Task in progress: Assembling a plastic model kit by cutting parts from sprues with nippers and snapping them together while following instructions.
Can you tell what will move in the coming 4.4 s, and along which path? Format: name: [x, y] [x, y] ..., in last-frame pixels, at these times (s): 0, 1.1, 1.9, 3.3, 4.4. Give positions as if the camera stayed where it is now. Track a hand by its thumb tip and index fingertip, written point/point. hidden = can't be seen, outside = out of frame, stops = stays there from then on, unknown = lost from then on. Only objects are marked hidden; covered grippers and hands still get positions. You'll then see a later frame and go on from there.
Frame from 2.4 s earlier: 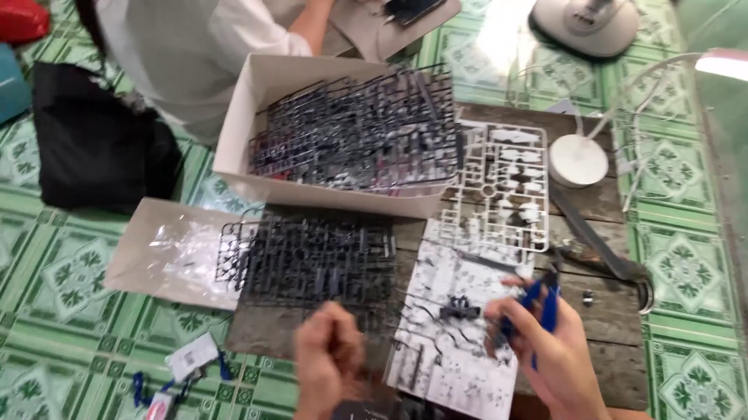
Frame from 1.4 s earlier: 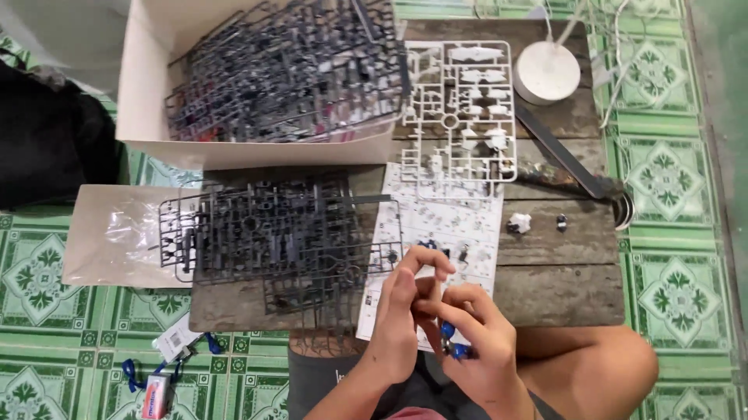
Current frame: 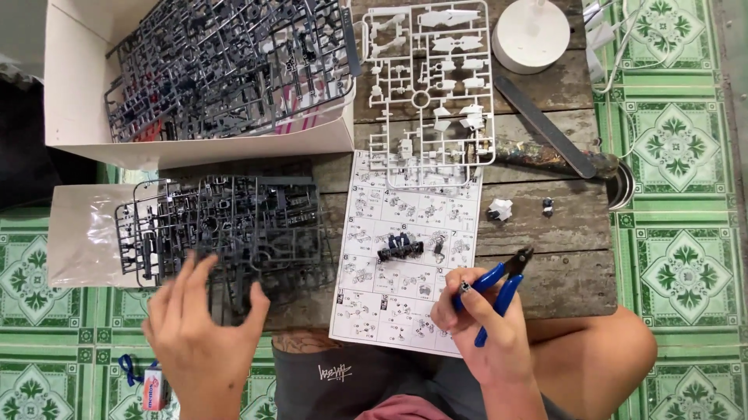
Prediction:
blue-handled nippers: [500, 283] [511, 328] [504, 329] [476, 342] [515, 350]
small gray plastic part: [464, 287] [442, 317] [449, 316] [460, 347] [463, 345]
left hand: [254, 287]/[213, 259] [438, 321]/[430, 310] [447, 331]/[439, 315] [451, 355]/[455, 341] [462, 353]/[455, 341]
right hand: [464, 293]/[464, 284] [459, 327]/[461, 309] [458, 319]/[456, 317] [454, 351]/[462, 298] [501, 316]/[493, 306]

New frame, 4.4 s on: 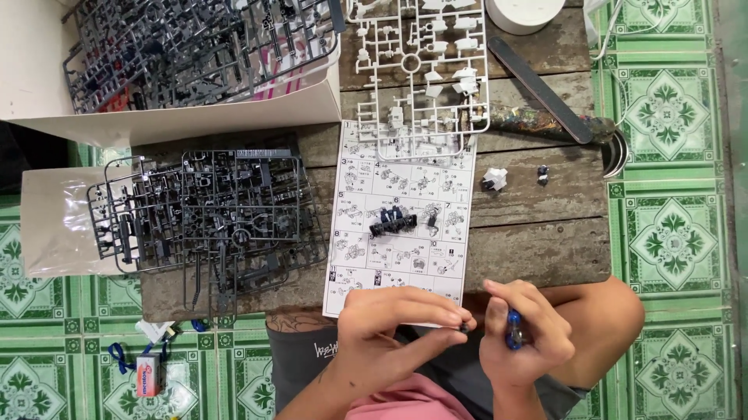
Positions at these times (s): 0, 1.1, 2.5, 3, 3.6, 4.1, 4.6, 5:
blue-handled nippers: [514, 329] [472, 327] [477, 324] [480, 330] [650, 334] [705, 346] [545, 311] [497, 329]
small gray plastic part: [464, 328] [454, 335] [454, 333] [459, 337] hidden hidden [414, 204] [414, 204]
small gray plastic part: [431, 220] [431, 220] [431, 220] [431, 220] [431, 220] [431, 220] [469, 249] [483, 325]
left hand: [463, 336]/[456, 324] [449, 334]/[445, 334] [452, 335]/[446, 331] [451, 339]/[452, 338] [387, 276]/[387, 267] [411, 218]/[421, 200] [458, 256]/[467, 246] [480, 332]/[474, 317]
right hand: [500, 296]/[491, 285] [454, 317]/[461, 275] [466, 297]/[476, 273] [466, 294]/[464, 283] [692, 320]/[683, 313] [732, 338]/[722, 303] [527, 303]/[550, 266] [480, 324]/[496, 287]

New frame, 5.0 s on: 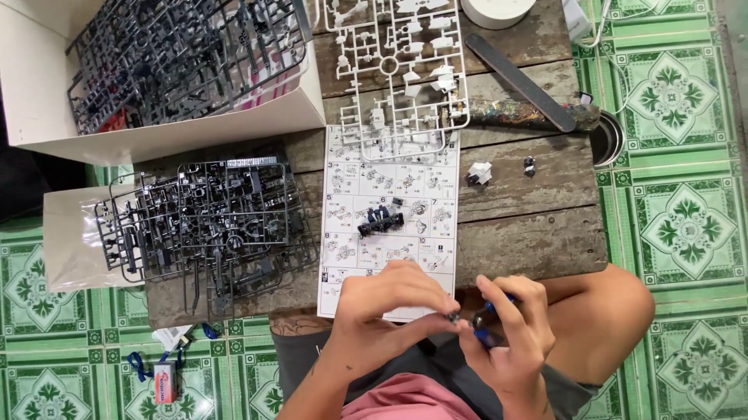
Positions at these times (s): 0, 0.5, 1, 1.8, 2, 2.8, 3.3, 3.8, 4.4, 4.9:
blue-handled nippers: [484, 323] [474, 331] [472, 333] [681, 327] [717, 347] [482, 344] [483, 349] [717, 360] [621, 344] [474, 353]
small gray plastic part: [453, 316] [453, 339] [452, 342] [459, 340] [458, 339] [461, 356] [467, 357] [461, 347] [456, 344] [452, 360]
left hand: [457, 325]/[450, 310] [449, 342]/[449, 334] [446, 340]/[448, 338] [458, 347]/[452, 342] [453, 342]/[451, 340] [454, 350]/[457, 354] [461, 356]/[461, 356] [467, 353]/[456, 338] [462, 353]/[456, 336] [461, 369]/[449, 358]
right hand: [467, 319]/[483, 280] [454, 345]/[468, 291] [454, 341]/[466, 294] [716, 324]/[712, 277] [727, 342]/[703, 314] [456, 356]/[469, 302] [456, 344]/[466, 303] outside [623, 348]/[609, 302] [462, 363]/[479, 314]

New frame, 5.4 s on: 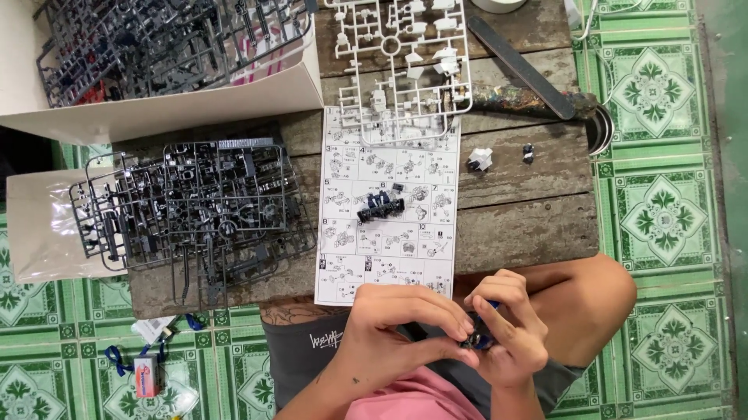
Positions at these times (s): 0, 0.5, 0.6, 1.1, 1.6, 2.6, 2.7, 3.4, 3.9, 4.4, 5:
blue-handled nippers: [483, 330] [481, 325] [481, 327] [517, 328] [521, 234] [505, 216] stops
gray sanding stick: [521, 68] [521, 68] [521, 68] [521, 68] [521, 68] [559, 92] [557, 90] [544, 78] [536, 71] [519, 74] [519, 74]
small gray plastic part: [467, 342] [462, 337] [463, 337] [460, 331] [449, 304] [428, 248] [426, 247] [424, 254] [395, 236] [441, 268] hidden
left hand: [475, 356]/[461, 340] [471, 349]/[459, 335] [471, 345]/[461, 334] [475, 344]/[459, 330] [452, 301]/[457, 297] [433, 262]/[424, 241] [432, 263]/[422, 241] [428, 259]/[419, 248] [396, 241]/[392, 235] [441, 272]/[438, 269] [382, 218]/[388, 186]
right hand: [473, 352]/[476, 299] [464, 350]/[466, 299] [463, 351]/[467, 299] [493, 312]/[498, 298] [506, 233]/[515, 199] [565, 134]/[571, 120] [509, 227]/[517, 218] [521, 268]/[512, 283] [552, 100]/[545, 85] [444, 283]/[439, 266] [466, 272]/[467, 262]

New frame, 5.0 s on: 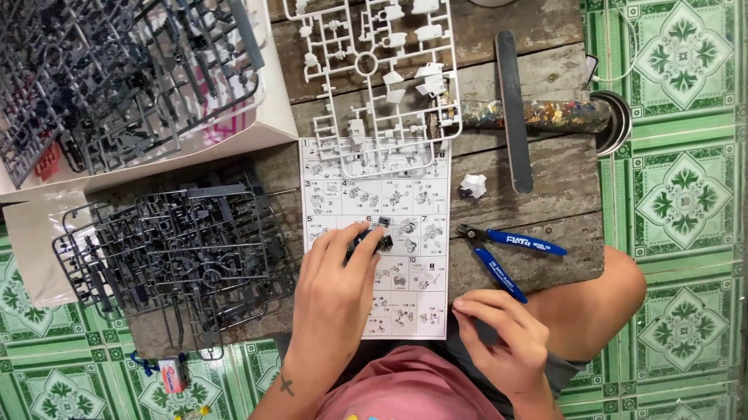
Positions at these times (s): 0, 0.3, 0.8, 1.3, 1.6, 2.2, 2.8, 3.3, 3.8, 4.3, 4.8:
dark gray and blue model subassembly: [369, 243] [393, 265] [407, 283] [402, 289] [397, 289] [400, 291] [397, 290] [396, 311] [398, 310] [407, 295] [407, 281]
small gray plastic part: hidden hidden hidden hidden [453, 287] hidden hidden [437, 327] [442, 320] [457, 302] [461, 293]
left hand: [372, 259]/[375, 229] [400, 278]/[398, 246] [410, 299]/[411, 269] [409, 305]/[406, 267] [404, 301]/[402, 280] [406, 302]/[407, 268] [399, 300]/[406, 258] [406, 329]/[409, 270] [405, 331]/[405, 289] [404, 304]/[414, 283] [409, 286]/[418, 272]
right hand: [459, 312]/[460, 303] [460, 304]/[457, 299] [459, 292]/[456, 288] [456, 288]/[457, 285] [457, 291]/[461, 282] [457, 304]/[457, 300] [456, 302]/[459, 298] [436, 327]/[443, 325] [447, 323]/[450, 319] [454, 305]/[462, 305] [471, 296]/[469, 289]

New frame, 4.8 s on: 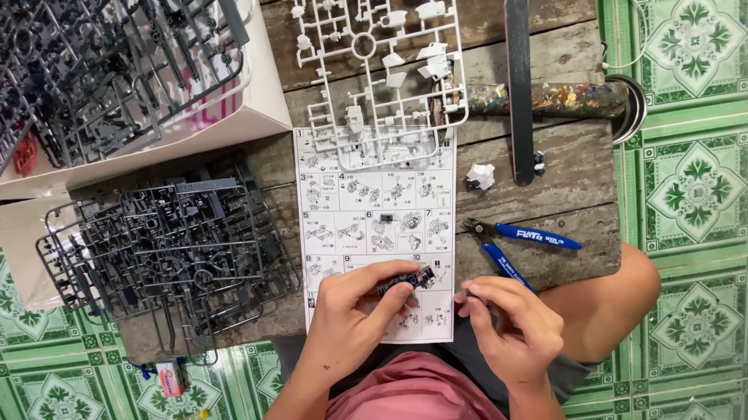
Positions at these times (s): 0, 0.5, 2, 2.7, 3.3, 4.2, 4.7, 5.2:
dark gray and blue model subassembly: [407, 281] [405, 276] [411, 282] [415, 291] stops
small gray plastic part: [465, 293] [463, 283] [411, 316] [458, 292] [457, 288] [456, 280] [459, 278] [454, 283]
left hand: [409, 287]/[418, 271] [418, 297]/[412, 252] [397, 290]/[416, 263] [407, 298]/[419, 273] [419, 313]/[422, 280] [417, 308]/[413, 277] stops
right hand: [476, 296]/[474, 288] [472, 289]/[471, 282] [421, 325]/[418, 319] [455, 295]/[465, 296] [456, 290]/[471, 280] [456, 283]/[465, 278] stops

